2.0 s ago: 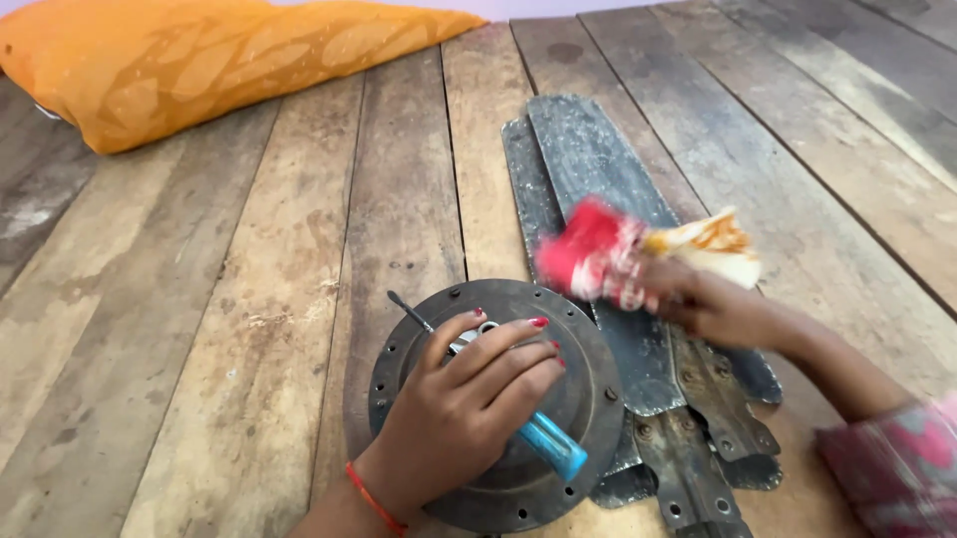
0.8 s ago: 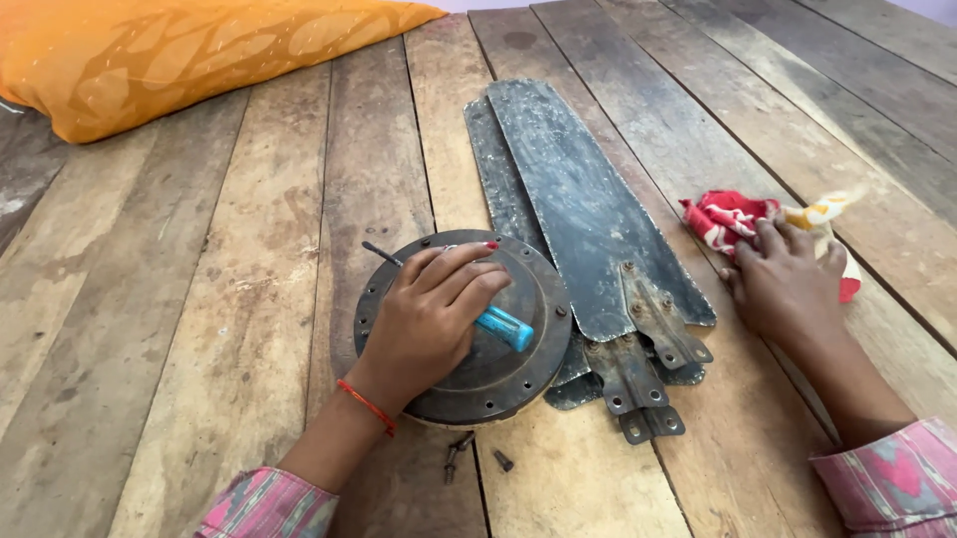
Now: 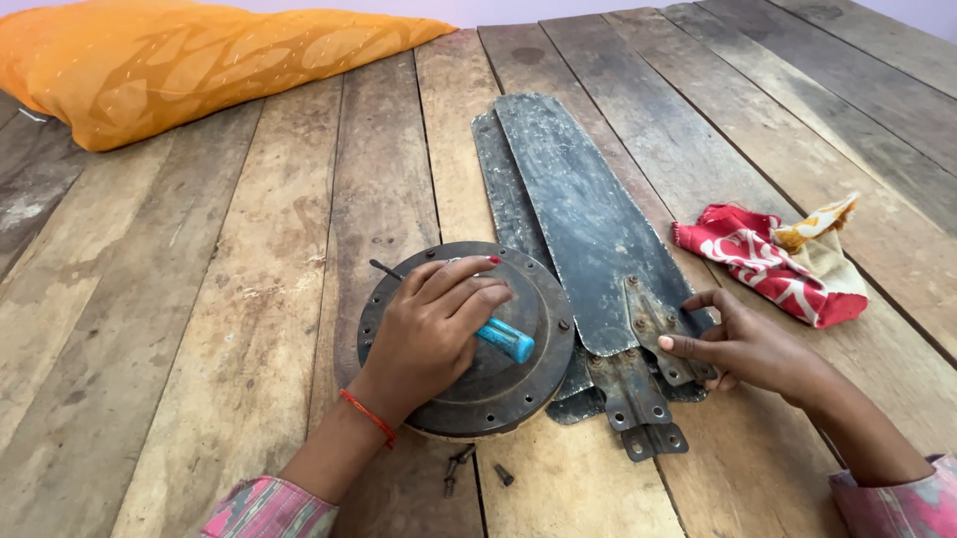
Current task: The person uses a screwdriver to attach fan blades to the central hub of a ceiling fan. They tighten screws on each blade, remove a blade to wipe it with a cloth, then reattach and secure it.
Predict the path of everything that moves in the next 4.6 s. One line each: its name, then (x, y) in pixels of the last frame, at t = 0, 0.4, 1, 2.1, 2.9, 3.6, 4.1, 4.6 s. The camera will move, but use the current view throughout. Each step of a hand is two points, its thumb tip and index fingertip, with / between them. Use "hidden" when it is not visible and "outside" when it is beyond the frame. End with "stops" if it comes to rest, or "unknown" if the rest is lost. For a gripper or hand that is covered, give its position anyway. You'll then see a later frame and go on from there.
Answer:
blue-handled screwdriver: (467, 315) (467, 317) (474, 315) (440, 300) (125, 448) (175, 426) (207, 397) (200, 414)
dark metal fan blade: (586, 232) (593, 225) (595, 195) (583, 132) (179, 376) (116, 390) (149, 379) (112, 401)
left hand: (472, 307)/(504, 292) (476, 308)/(505, 292) (484, 306)/(511, 293) (426, 305)/(456, 266) (169, 401)/(190, 391) (198, 411)/(214, 387) (215, 394)/(237, 362) (264, 434)/(233, 367)
right hand: (656, 340)/(685, 311) (689, 322)/(709, 297) (730, 278)/(725, 256) (755, 262)/(725, 262) (501, 322)/(449, 345) (387, 278)/(392, 248) (415, 334)/(418, 300) (418, 354)/(422, 323)

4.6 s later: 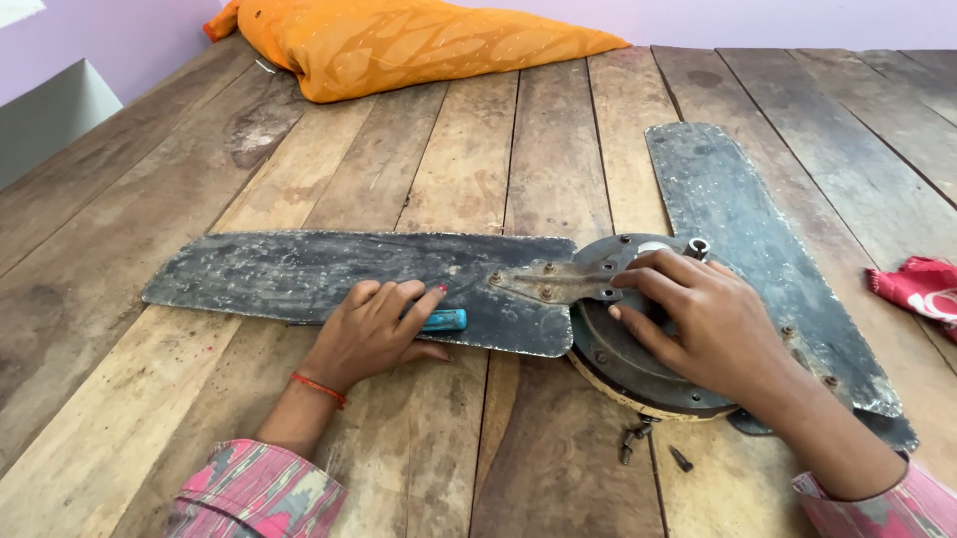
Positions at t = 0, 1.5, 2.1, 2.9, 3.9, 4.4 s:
blue-handled screwdriver: (404, 320) (378, 319) (377, 324) (494, 338) (692, 257) (652, 285)
dark metal fan blade: (374, 284) (346, 284) stops
left hand: (444, 352)/(438, 288) (391, 303)/(404, 289) (424, 341)/(389, 305) (539, 360)/(515, 281) (756, 285)/(673, 253) (426, 262)/(419, 257)
right hand: (616, 313)/(621, 287) (625, 315)/(589, 299) (618, 317)/(588, 299) (608, 319)/(581, 301) (683, 306)/(671, 292) (645, 297)/(634, 264)

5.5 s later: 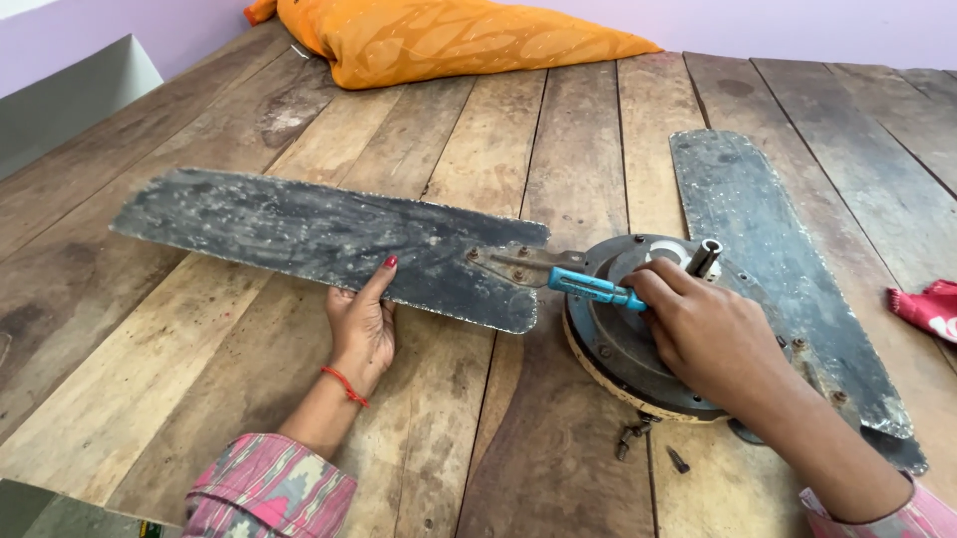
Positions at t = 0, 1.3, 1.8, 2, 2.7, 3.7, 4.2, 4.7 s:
blue-handled screwdriver: (628, 299) (628, 297) (629, 297) (630, 298) (630, 300) (631, 301) (661, 291) (822, 296)
dark metal fan blade: (341, 242) (344, 201) (348, 203) (355, 213) (362, 213) (359, 213) (361, 216) (354, 209)
left hand: (392, 263)/(372, 254) (394, 235)/(373, 231) (396, 236)/(367, 239) (399, 239)/(379, 234) (398, 238)/(369, 239) (398, 239)/(372, 237) (399, 240)/(385, 232) (394, 241)/(375, 219)
right hand: (650, 310)/(638, 283) (658, 310)/(645, 286) (661, 311)/(647, 286) (666, 311)/(644, 284) (665, 313)/(643, 285) (668, 314)/(643, 284) (695, 306)/(667, 281) (814, 311)/(821, 286)

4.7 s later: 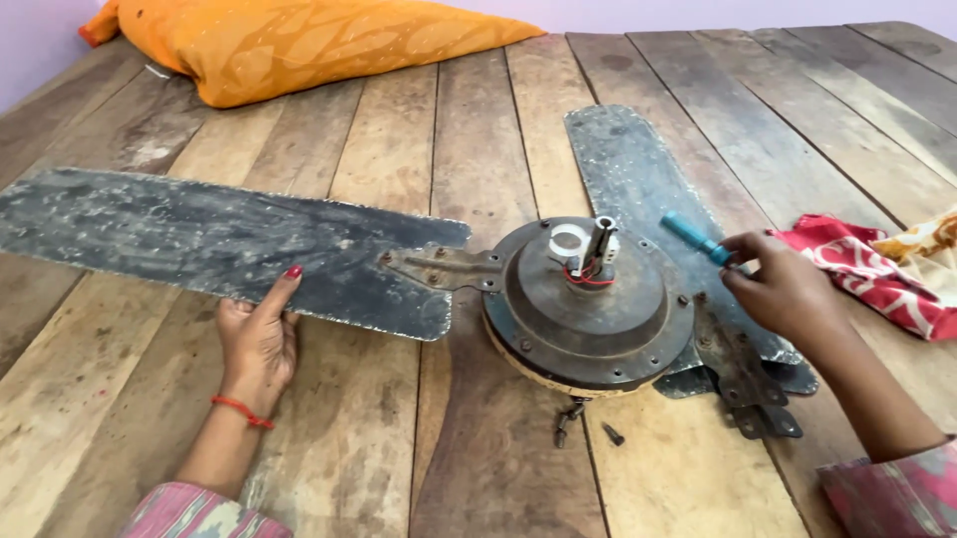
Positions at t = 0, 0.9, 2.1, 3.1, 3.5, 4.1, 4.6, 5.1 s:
blue-handled screwdriver: (721, 257) (707, 274) stops
small dark screw: (613, 433) (613, 433) hidden (501, 246) (501, 248) (503, 250) stops
left hand: (296, 274)/(270, 253) (293, 272)/(271, 258) (296, 273)/(278, 264) (307, 272)/(283, 260) (310, 273)/(289, 262) (306, 272)/(284, 264) stops
right hand: (718, 271)/(721, 246) (698, 284)/(696, 282) (629, 453)/(618, 422) (514, 241)/(509, 238) (511, 241)/(515, 241) (516, 239)/(517, 240) (517, 248)/(517, 243) (524, 244)/(512, 245)

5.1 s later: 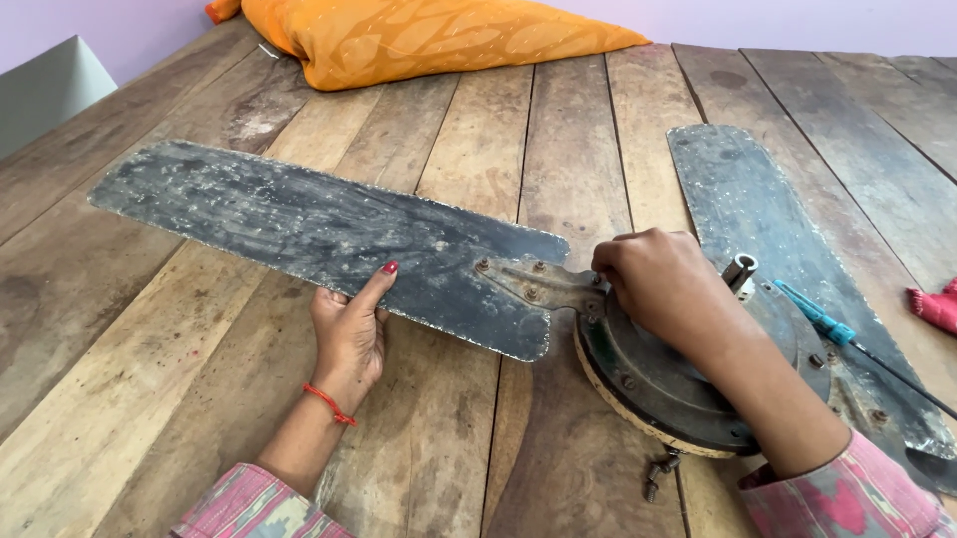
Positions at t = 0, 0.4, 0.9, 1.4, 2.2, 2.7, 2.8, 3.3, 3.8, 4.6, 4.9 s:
dark metal fan blade: (338, 241) (337, 239) (337, 242) (337, 243) (336, 244) (336, 242) (337, 241) (332, 242) (335, 241) (315, 237) (313, 235)
small dark screw: (600, 278) (599, 278) (598, 276) hidden hidden (584, 265) hidden hidden hidden hidden hidden
right hand: (617, 269)/(602, 268) (613, 263)/(596, 263) (614, 261)/(606, 266) (589, 271)/(604, 266) (573, 276)/(614, 266) (592, 269)/(583, 254) (593, 268)/(562, 255) (575, 271)/(576, 260) (412, 456)/(420, 364) (440, 250)/(452, 218) (423, 285)/(429, 258)

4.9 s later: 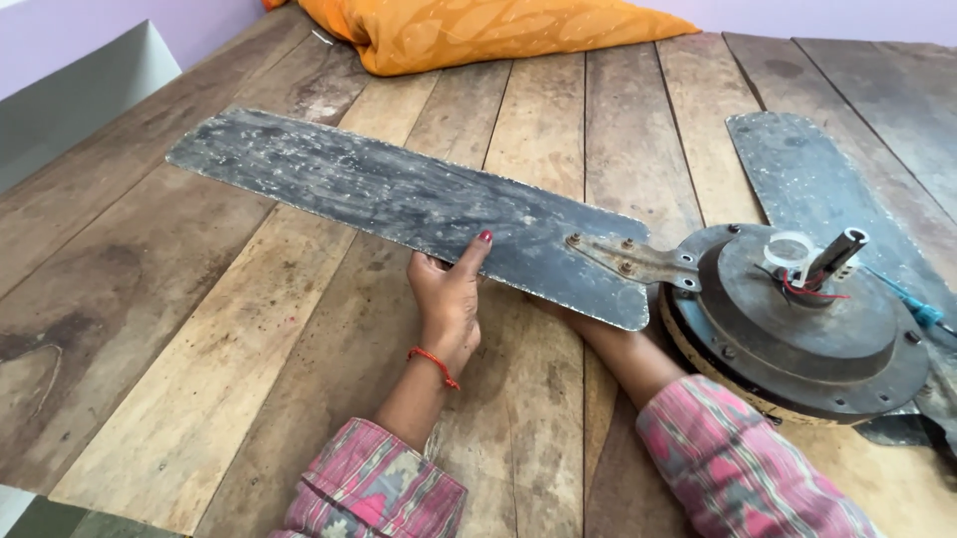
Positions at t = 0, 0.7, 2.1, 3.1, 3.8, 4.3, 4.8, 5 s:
dark metal fan blade: (419, 206) (429, 217) (451, 212) (443, 206) stops
right hand: (520, 257)/(522, 232) (591, 385)/(570, 331) (741, 238)/(698, 233) (732, 253)/(687, 246) (722, 258)/(690, 252) (723, 260)/(688, 252) (714, 261)/(691, 252) (711, 260)/(692, 253)

